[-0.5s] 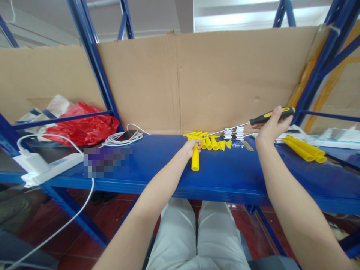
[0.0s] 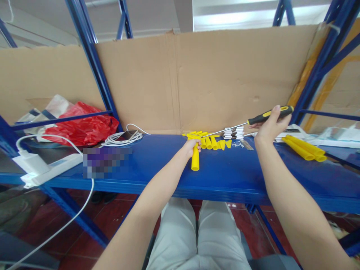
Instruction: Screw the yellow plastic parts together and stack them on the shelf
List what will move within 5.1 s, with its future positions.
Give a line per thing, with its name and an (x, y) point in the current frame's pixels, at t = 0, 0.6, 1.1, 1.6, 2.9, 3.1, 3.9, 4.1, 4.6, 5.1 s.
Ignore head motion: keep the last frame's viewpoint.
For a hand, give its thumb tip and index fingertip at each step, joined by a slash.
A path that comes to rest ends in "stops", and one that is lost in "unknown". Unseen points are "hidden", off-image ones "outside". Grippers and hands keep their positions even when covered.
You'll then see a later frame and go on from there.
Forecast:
black and yellow screwdriver: (251, 121) (246, 113) (234, 100) (234, 101) (234, 104) (240, 112) (237, 122) (236, 124) stops
yellow plastic T-shaped handle: (195, 152) (195, 152) (195, 152) (195, 152) (193, 152) (193, 151) (189, 149) stops
right hand: (278, 105)/(277, 111) (264, 94)/(270, 99) (245, 77)/(241, 86) (244, 75)/(251, 81) (252, 86)/(255, 90) (259, 96)/(264, 98) (256, 115)/(260, 115) (256, 113)/(257, 117) (257, 112)/(258, 119) unknown

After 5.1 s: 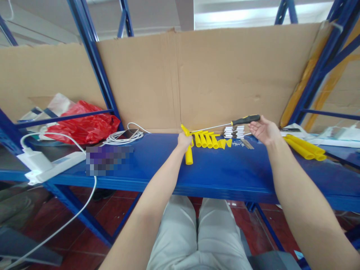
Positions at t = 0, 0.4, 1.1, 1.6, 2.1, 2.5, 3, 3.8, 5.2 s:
left hand: (192, 138)/(192, 135) (192, 138)/(192, 134) (191, 137)/(191, 134) (190, 136)/(191, 134) (190, 136)/(191, 133) (190, 136)/(191, 134) (190, 136)/(191, 134) (190, 136)/(191, 133) (186, 134)/(183, 129)

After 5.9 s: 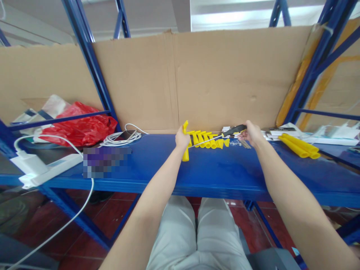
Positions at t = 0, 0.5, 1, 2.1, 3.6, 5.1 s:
black and yellow screwdriver: (225, 134) (215, 149) stops
yellow plastic T-shaped handle: (186, 145) (191, 144) (195, 146) (195, 148) (196, 147) (198, 147)
small yellow triangular plastic piece: hidden hidden (227, 142) (227, 143) (212, 137) (212, 135)
left hand: (186, 135)/(184, 125) (196, 143)/(199, 134) (198, 145)/(204, 139) (202, 146)/(209, 141) (203, 144)/(212, 138) (201, 146)/(211, 133)
right hand: (242, 124)/(241, 126) (230, 145)/(231, 148) (239, 145)/(232, 145) (226, 142)/(226, 142) (212, 139)/(216, 137) (210, 131)/(218, 136)

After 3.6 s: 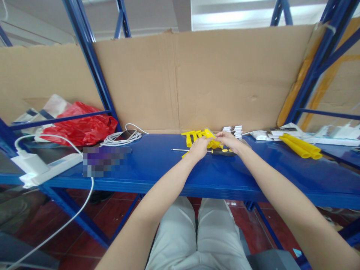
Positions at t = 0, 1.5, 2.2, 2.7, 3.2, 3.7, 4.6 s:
yellow plastic T-shaped handle: (196, 147) (198, 147) (198, 148) (201, 149) (203, 150) (204, 151) (202, 148)
small yellow triangular plastic piece: (213, 137) (212, 135) (204, 130) (207, 131) (210, 132) (212, 132) (207, 130)
left hand: (204, 144)/(212, 138) (201, 146)/(211, 133) (204, 146)/(202, 127) (209, 145)/(206, 129) (211, 147)/(210, 131) (212, 149)/(213, 132) (210, 145)/(208, 129)
right hand: (212, 139)/(216, 137) (211, 131)/(219, 136) (242, 142)/(241, 144) (241, 144)/(239, 145) (229, 135)/(227, 138) (216, 134)/(216, 136) (212, 136)/(205, 132)

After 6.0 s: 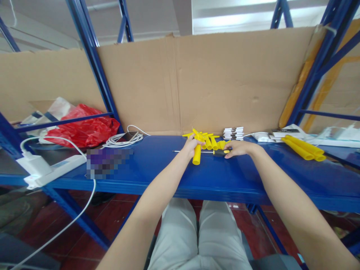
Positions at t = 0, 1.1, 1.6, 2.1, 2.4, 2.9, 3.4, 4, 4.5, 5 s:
black and yellow screwdriver: (217, 152) (262, 129) (259, 127) (258, 127) (258, 127) (253, 124) (245, 122) (239, 123) (239, 124) (236, 121)
small yellow triangular plastic piece: (196, 133) (197, 133) (202, 134) (202, 133) (202, 133) (198, 131) (194, 131) (191, 132) (190, 131) (188, 131)
left hand: (203, 144)/(198, 132) (203, 144)/(200, 132) (206, 145)/(203, 133) (206, 145)/(204, 132) (206, 145)/(205, 132) (206, 144)/(201, 132) (203, 143)/(195, 130) (200, 143)/(192, 130) (198, 143)/(191, 129) (196, 142)/(189, 129)
right hand: (225, 157)/(224, 154) (281, 119)/(280, 123) (279, 119)/(276, 123) (280, 119)/(276, 123) (280, 119)/(277, 123) (276, 115)/(270, 120) (265, 113)/(262, 118) (265, 117)/(259, 120) (262, 112)/(259, 119) (264, 112)/(257, 119)

